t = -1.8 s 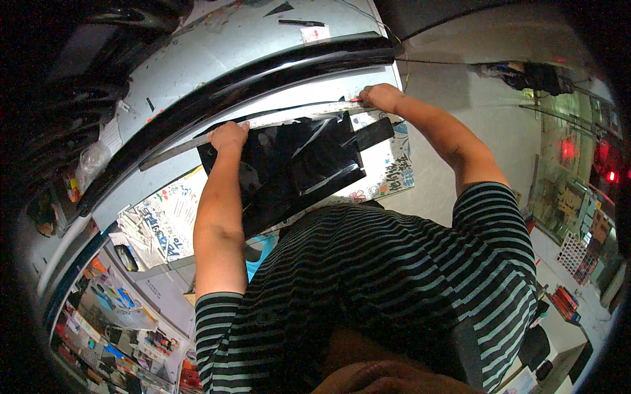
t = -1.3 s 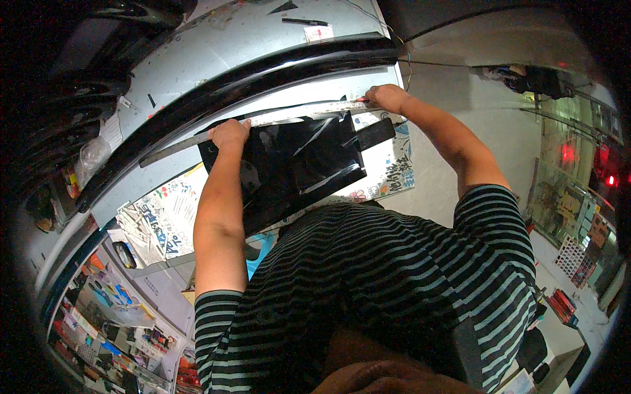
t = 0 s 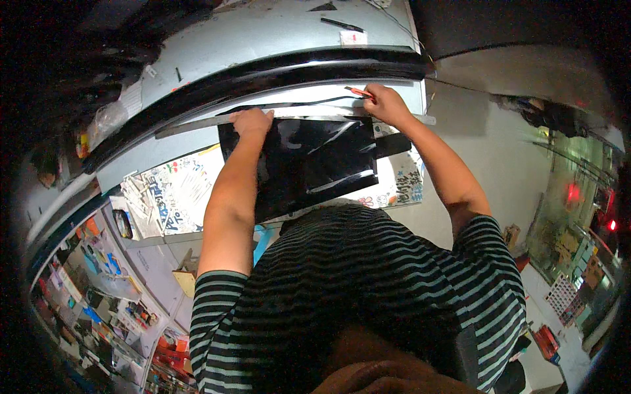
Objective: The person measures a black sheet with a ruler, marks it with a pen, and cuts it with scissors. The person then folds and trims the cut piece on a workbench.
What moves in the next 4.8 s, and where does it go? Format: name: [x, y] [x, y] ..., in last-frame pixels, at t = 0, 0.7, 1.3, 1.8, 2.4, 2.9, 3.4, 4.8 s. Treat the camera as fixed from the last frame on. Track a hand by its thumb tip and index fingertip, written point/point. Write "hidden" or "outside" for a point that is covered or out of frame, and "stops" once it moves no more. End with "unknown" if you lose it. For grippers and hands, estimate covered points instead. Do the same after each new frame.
long steel ruler: [299, 111] [280, 143] stops
red craft knife: [359, 93] [366, 94] [383, 117] [387, 114] [384, 110] [384, 98] [358, 111] [342, 133]
thin black film strip: [306, 102] [295, 126] [308, 139] [306, 137] [306, 137] [303, 124] [318, 129] [281, 134]
left hand: [272, 114]/[253, 117] [246, 124]/[230, 120] [231, 124]/[220, 116] [218, 118]/[218, 112] [207, 116]/[208, 112] [214, 121]/[216, 116] [289, 134]/[297, 126] [264, 138]/[273, 132]
right hand: [367, 100]/[370, 96] [352, 116]/[363, 116] [368, 144]/[376, 138] [373, 138]/[380, 135] [369, 130]/[377, 130] [368, 115]/[376, 120] [346, 130]/[352, 131] [334, 149]/[344, 150]

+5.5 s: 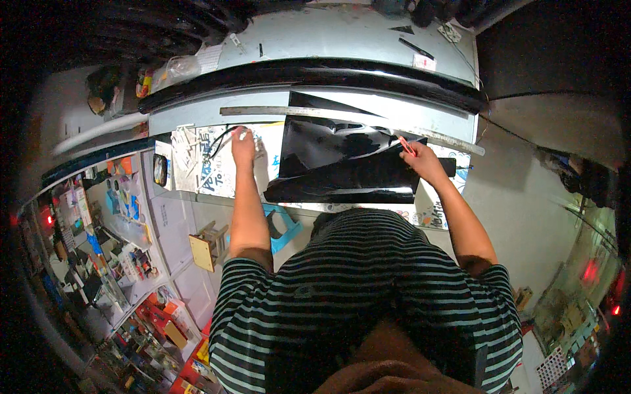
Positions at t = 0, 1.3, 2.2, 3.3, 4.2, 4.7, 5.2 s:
long steel ruler: [355, 117] [354, 118] [359, 120] [371, 127] [365, 134] [363, 130] [363, 123]
red craft knife: [405, 145] [413, 129] [420, 125] [418, 143] [409, 153] [409, 147] [410, 137]
left hand: [250, 130]/[243, 127] [290, 138]/[288, 144] [289, 135]/[286, 146] [283, 132]/[281, 145] [289, 134]/[285, 147] stops
right hand: [402, 154]/[408, 155] [424, 134]/[421, 129] [423, 140]/[426, 131] [429, 150]/[427, 138] [420, 158]/[420, 149] [420, 155]/[420, 145] [421, 145]/[420, 133]

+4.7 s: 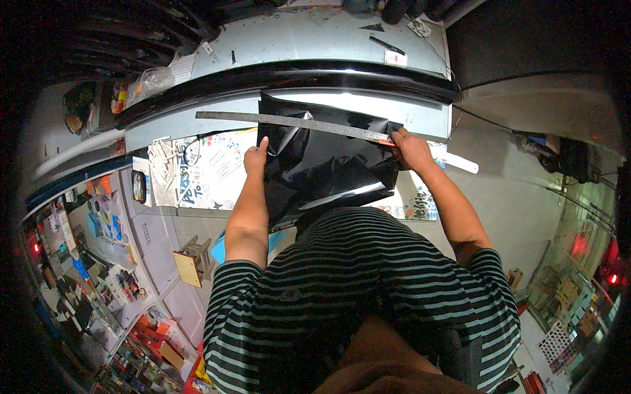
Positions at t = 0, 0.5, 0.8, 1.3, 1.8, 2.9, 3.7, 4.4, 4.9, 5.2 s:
long steel ruler: [339, 129] [338, 122] [334, 119] [330, 117] [329, 114] [324, 113] stops
red craft knife: [385, 142] [386, 132] [385, 126] [375, 125] [376, 122] [377, 118] [379, 119] [371, 123] [366, 131] [353, 118]
left hand: [267, 140]/[261, 155] [265, 142]/[264, 154] [266, 144]/[265, 153] [263, 143]/[261, 154] [263, 142]/[260, 155] [284, 126]/[268, 113] [292, 115]/[266, 107] [301, 114]/[272, 105] stops
right hand: [397, 149]/[396, 139] [397, 139]/[395, 128] [392, 137]/[391, 126] [383, 133]/[384, 124] [382, 130]/[385, 121] [383, 124]/[386, 121] [387, 125]/[388, 122] [384, 129]/[382, 123] [378, 136]/[377, 130] [358, 122]/[364, 123]

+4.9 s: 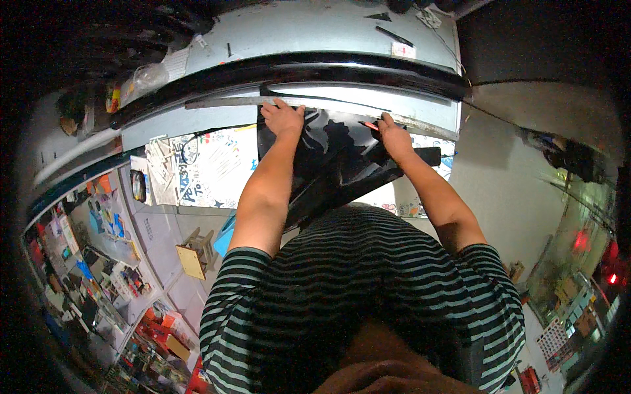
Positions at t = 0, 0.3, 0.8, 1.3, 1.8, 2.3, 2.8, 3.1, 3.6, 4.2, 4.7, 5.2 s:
long steel ruler: [325, 104] [323, 104] [311, 104] [319, 103] [319, 103] [320, 103] [320, 103] [322, 103] [298, 104] [309, 105] [315, 106] [316, 105]
red craft knife: [371, 126] [358, 113] [305, 98] [271, 96] [270, 97] [269, 97] [269, 97] [274, 98] [285, 98] [301, 98] [314, 99] [317, 99]
right hand: [383, 131]/[382, 125] [362, 118]/[369, 118] [311, 101]/[316, 99] [279, 100]/[283, 97] [276, 101]/[283, 99] [277, 100]/[280, 100] [278, 101]/[281, 100] [280, 101]/[285, 100] [295, 101]/[297, 100] [312, 101]/[313, 101] [325, 101]/[325, 101] [330, 102]/[329, 101]

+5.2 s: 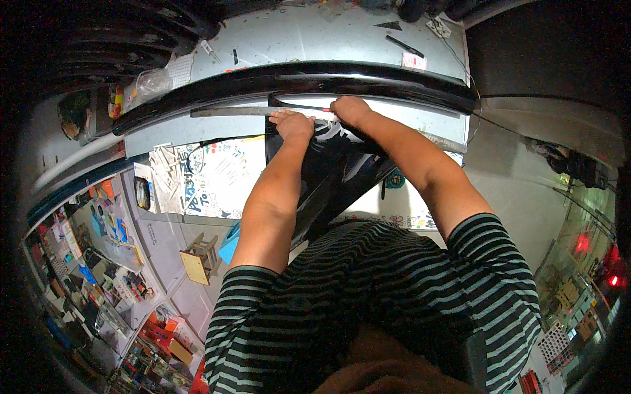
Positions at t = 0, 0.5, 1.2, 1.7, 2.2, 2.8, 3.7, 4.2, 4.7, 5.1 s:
long steel ruler: [324, 115] [325, 115] [326, 116] [326, 115] [327, 116] [332, 116] [328, 115] [339, 117] stops
red craft knife: [326, 109] [327, 110] [331, 111] [334, 111] [337, 111] [343, 112] [347, 112] [358, 115] [369, 117] [376, 119]
right hand: [339, 113]/[338, 112] [339, 112]/[338, 111] [340, 112]/[343, 113] [344, 113]/[345, 113] [350, 114]/[348, 114] [354, 116]/[354, 115] [358, 118]/[358, 117] [367, 121]/[368, 120] [381, 122]/[380, 120] [388, 123]/[387, 122]

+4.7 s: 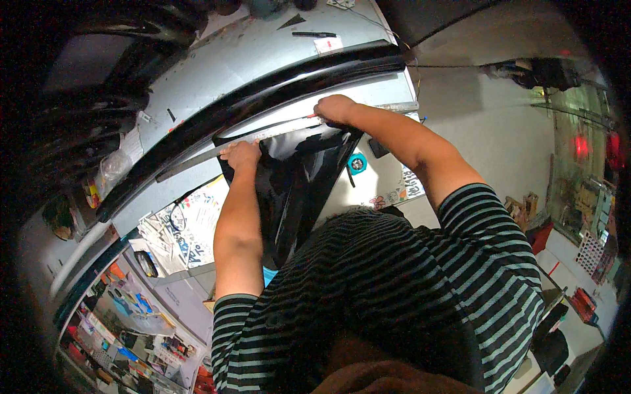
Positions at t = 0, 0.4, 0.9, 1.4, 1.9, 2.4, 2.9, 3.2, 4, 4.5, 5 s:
red craft knife: [311, 116] [318, 115] [327, 112] [335, 110] [346, 108] [359, 107] [351, 107] [345, 124] [345, 128] [358, 121] [375, 138]
thin black film strip: hidden hidden hidden hidden [273, 125] [273, 125] [273, 125] [254, 130] [258, 130] [301, 139] [328, 180]
left hand: [257, 141]/[232, 145] [255, 140]/[234, 145] [259, 141]/[232, 144] [258, 140]/[230, 144] [258, 140]/[230, 145] [257, 140]/[231, 144] [255, 140]/[234, 144] [230, 136]/[209, 147] [240, 128]/[235, 134] [276, 130]/[270, 132] [298, 163]/[286, 143]
right hand: [324, 116]/[323, 114] [331, 113]/[330, 112] [339, 112]/[337, 111] [346, 110]/[346, 109] [357, 109]/[355, 107] [371, 109]/[368, 105] [358, 113]/[358, 107] [353, 128]/[354, 123] [352, 133]/[353, 127] [354, 130]/[355, 125] [368, 152]/[367, 151]

